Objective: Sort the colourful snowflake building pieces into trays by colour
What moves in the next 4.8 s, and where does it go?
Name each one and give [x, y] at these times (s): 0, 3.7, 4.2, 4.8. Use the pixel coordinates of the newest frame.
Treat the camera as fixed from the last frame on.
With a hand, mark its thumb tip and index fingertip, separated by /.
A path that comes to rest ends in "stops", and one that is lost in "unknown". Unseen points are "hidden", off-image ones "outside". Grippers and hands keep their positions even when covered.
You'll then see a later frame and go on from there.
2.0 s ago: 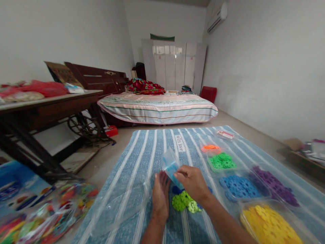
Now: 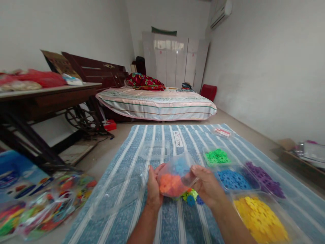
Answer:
clear tray for blue pieces: [233, 180] [213, 183] [179, 188] [212, 151]
left hand: [151, 166]/[166, 164] [177, 171]/[177, 169] unknown
right hand: [192, 168]/[192, 174] [223, 195]/[228, 203] [199, 168]/[201, 174] [229, 155]/[232, 163]

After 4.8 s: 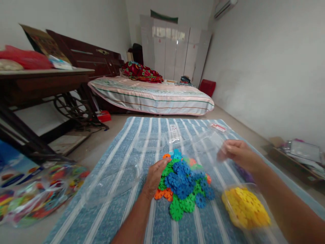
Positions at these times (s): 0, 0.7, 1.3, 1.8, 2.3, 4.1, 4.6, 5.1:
clear tray for yellow pieces: [246, 207] [248, 206] [196, 231] [172, 177] [213, 191] hidden hidden hidden
clear tray for purple pieces: [246, 174] [246, 174] [246, 174] [246, 174] [246, 174] [183, 182] [178, 178] hidden
left hand: [168, 161]/[171, 160] [175, 168]/[173, 161] [172, 166]/[174, 165] [161, 160]/[170, 164] [171, 163]/[170, 160] unknown
right hand: [224, 149]/[226, 156] [251, 231]/[248, 226] [207, 229]/[210, 235] [168, 159]/[171, 166] [209, 171]/[213, 178] [204, 211]/[207, 213] [203, 193]/[199, 198] [257, 173]/[258, 176]

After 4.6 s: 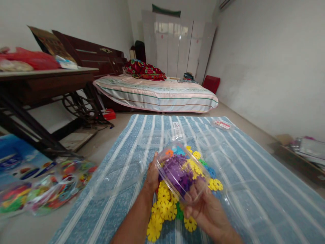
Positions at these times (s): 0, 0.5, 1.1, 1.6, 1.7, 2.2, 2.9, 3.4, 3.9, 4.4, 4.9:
heap of colourful snowflake pieces: [178, 197] [178, 197] [185, 190] [180, 196] [180, 196] [182, 192] [177, 189] [175, 190] [176, 194] [179, 192] [180, 188]
right hand: [205, 189]/[201, 193] [261, 170]/[263, 173] unknown

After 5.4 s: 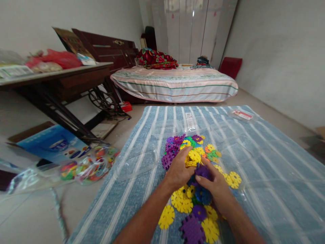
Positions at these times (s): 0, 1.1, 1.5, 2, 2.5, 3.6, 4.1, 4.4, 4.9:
heap of colourful snowflake pieces: [194, 183] [194, 180] [194, 180] [191, 180] [192, 179] [189, 178] [191, 176] [194, 177] [192, 180]
left hand: [191, 167]/[193, 147] [185, 200]/[184, 172] [187, 164]/[184, 143] [184, 168]/[169, 151] [194, 177]/[197, 152] [187, 142]/[184, 141] [195, 138]/[191, 142] [195, 147]/[188, 141] [192, 155]/[190, 158]
right hand: [197, 176]/[201, 159] [202, 191]/[203, 170] [194, 184]/[193, 174] [190, 154]/[194, 149] [193, 167]/[190, 164] [186, 150]/[184, 151] [197, 191]/[195, 179] [211, 204]/[203, 191] [201, 183]/[197, 169]

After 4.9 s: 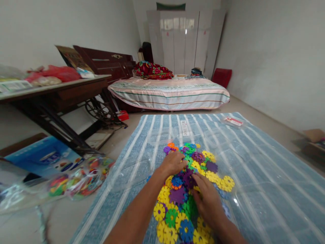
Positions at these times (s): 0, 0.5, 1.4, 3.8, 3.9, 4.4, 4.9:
heap of colourful snowflake pieces: [187, 188] [183, 195] [187, 196] [186, 179] [185, 179] [186, 182] [188, 188]
left hand: [187, 162]/[185, 166] [169, 212]/[167, 188] [185, 169]/[186, 158] unknown
right hand: [196, 191]/[192, 176] [193, 159]/[195, 152] [189, 174]/[187, 165] [224, 181]/[224, 175] [216, 178]/[215, 174] [199, 188]/[200, 179] [221, 183]/[212, 174]

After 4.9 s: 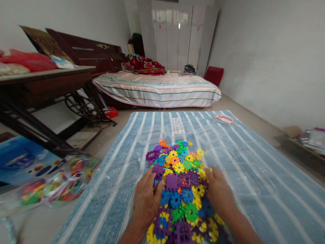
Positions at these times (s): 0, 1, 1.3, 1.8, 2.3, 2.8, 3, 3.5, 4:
yellow snowflake piece: hidden [215, 188] [214, 187] [212, 185] [214, 150] [223, 150] stops
blue snowflake piece: hidden [210, 207] [210, 207] [210, 207] [210, 207] [218, 205] [228, 199] [249, 178] [249, 178]
left hand: [161, 184]/[157, 174] [160, 187]/[157, 181] stops
right hand: [211, 182]/[203, 173] [219, 160]/[216, 157] [219, 194]/[208, 187] [220, 196]/[206, 183] [224, 176]/[217, 169] [224, 211]/[212, 188] [232, 205]/[226, 189] [219, 216]/[210, 213] [231, 204]/[225, 201]

